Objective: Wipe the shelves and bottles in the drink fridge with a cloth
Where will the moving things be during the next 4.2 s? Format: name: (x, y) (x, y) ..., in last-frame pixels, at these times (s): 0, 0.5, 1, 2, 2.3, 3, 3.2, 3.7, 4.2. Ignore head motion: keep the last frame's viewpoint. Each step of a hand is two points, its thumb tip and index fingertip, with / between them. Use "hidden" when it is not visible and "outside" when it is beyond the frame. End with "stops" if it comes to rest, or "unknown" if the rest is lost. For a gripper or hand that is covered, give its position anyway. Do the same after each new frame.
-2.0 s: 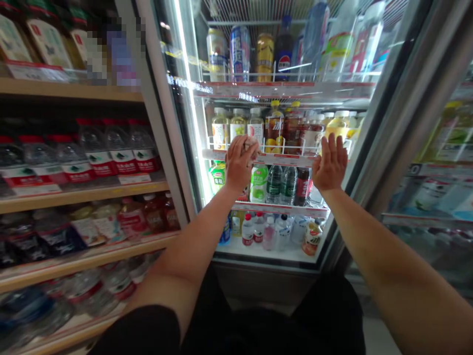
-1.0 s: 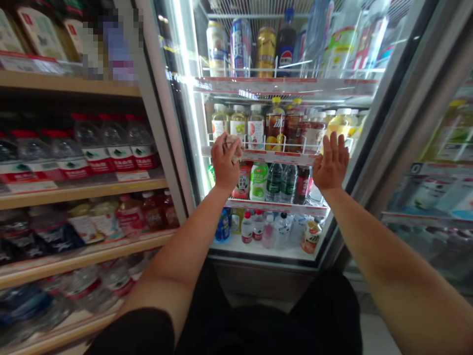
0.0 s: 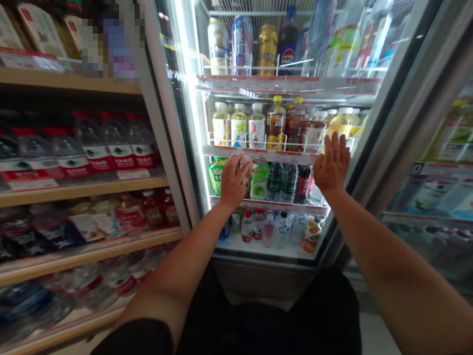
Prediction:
beige patterned cloth: (245, 167) (241, 175) (241, 184) (245, 197) (255, 181) (256, 162) (256, 158) (249, 153) (250, 149)
left hand: (246, 173)/(253, 164) (242, 182)/(249, 172) (241, 192)/(249, 182) (243, 205)/(254, 196) (257, 192)/(267, 183) (257, 170)/(267, 163) (255, 167)/(265, 156) (249, 161)/(261, 149) (250, 157)/(262, 145)

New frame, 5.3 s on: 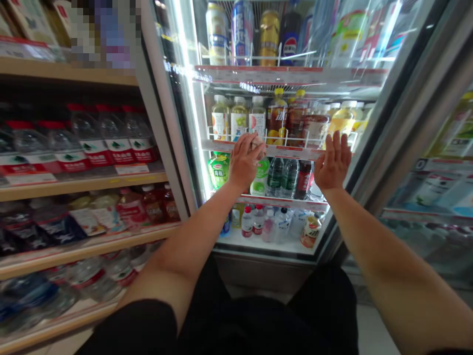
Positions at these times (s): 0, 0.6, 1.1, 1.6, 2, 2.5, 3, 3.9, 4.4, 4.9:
beige patterned cloth: (255, 147) (256, 152) (257, 157) (257, 157) (258, 158) (258, 159) (270, 154) (263, 170) (260, 170) (256, 181)
left hand: (255, 156)/(267, 144) (256, 161)/(267, 150) (256, 167)/(268, 155) (256, 167)/(267, 157) (256, 169)/(267, 158) (257, 169)/(269, 158) (265, 159)/(270, 135) (235, 164)/(231, 146) (231, 172)/(228, 156) (231, 173)/(230, 157)
right hand: (321, 156)/(327, 134) (322, 158)/(326, 136) (321, 159)/(326, 137) (321, 159)/(326, 137) (321, 160)/(326, 139) (319, 164)/(325, 142) (278, 164)/(271, 143) (267, 184)/(258, 170) (267, 177)/(256, 171) (257, 191)/(251, 187)

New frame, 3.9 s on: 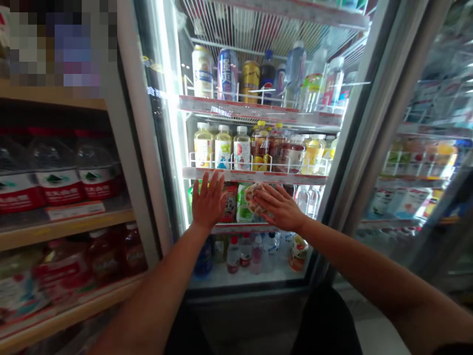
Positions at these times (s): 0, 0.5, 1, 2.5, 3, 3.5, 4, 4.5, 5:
beige patterned cloth: (256, 198) (254, 199) (250, 210) (233, 171) (253, 172) (249, 185) (265, 188) (286, 184) (291, 203)
left hand: (226, 193)/(224, 175) (222, 202)/(221, 186) (221, 203)/(221, 187) (221, 203)/(221, 187) (219, 203)/(220, 187) (216, 202)/(219, 187) (217, 202)/(219, 187) stops
right hand: (262, 212)/(253, 198) (263, 205)/(251, 200) (252, 221)/(244, 217) (240, 181)/(227, 172) (258, 183)/(246, 173) (255, 194)/(243, 184) (275, 196)/(259, 188) (292, 195)/(280, 184) (301, 209)/(289, 199)

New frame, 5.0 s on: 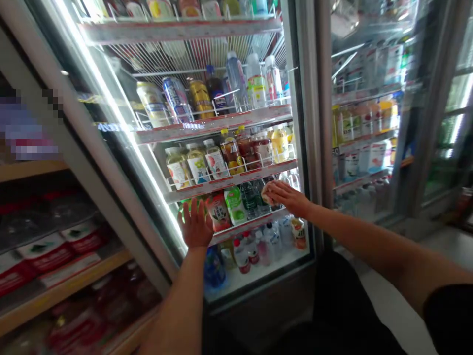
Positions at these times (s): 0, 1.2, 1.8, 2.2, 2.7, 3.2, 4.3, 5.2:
beige patterned cloth: (270, 194) (238, 200) (218, 199) (203, 191) (230, 172) (258, 181) (285, 176) (231, 188)
right hand: (279, 197)/(266, 191) (247, 204)/(232, 198) (229, 203)/(215, 201) (211, 196)/(198, 192) (237, 178)/(224, 172) (267, 185)/(251, 180) (290, 180)/(280, 171) (236, 192)/(226, 186)

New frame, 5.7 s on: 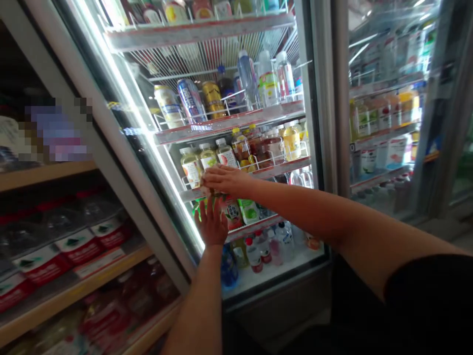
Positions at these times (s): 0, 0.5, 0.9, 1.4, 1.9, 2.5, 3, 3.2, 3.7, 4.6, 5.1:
beige patterned cloth: (210, 183) (230, 136) (262, 131) (298, 147) (289, 152) (251, 184) (251, 177) (256, 168) (262, 173) (275, 182) (258, 181)
right hand: (215, 187)/(204, 186) (238, 139)/(220, 131) (271, 135)/(254, 127) (305, 153)/(293, 142) (294, 160)/(283, 145) (260, 190)/(245, 185) (260, 180)/(244, 174) (263, 173)/(249, 166) (272, 176)/(257, 170) (282, 185)/(269, 180) (266, 185)/(251, 180)

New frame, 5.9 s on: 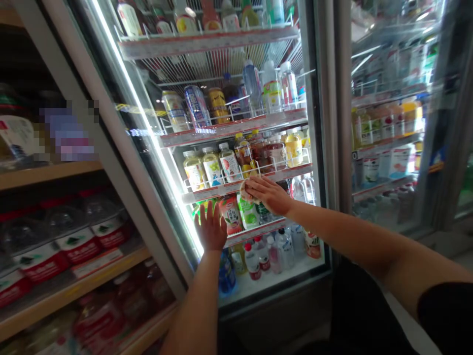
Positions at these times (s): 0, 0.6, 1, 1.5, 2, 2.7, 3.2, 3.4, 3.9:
beige patterned cloth: (248, 190) (249, 191) (250, 198) (248, 199) (243, 200) (263, 198) (258, 195) (249, 188) (237, 175)
left hand: (222, 217)/(218, 203) (222, 217)/(217, 204) (221, 217)/(218, 204) (228, 223)/(220, 210) (258, 207)/(256, 188) (267, 208)/(271, 203) (260, 207)/(264, 196) (249, 200)/(257, 189) (238, 186)/(244, 173)
right hand: (257, 195)/(243, 190) (258, 196)/(244, 191) (258, 203)/(244, 198) (257, 203)/(242, 197) (254, 203)/(242, 193) (287, 185)/(285, 167) (294, 188)/(289, 172) (293, 188)/(288, 173) (295, 170)/(296, 150)

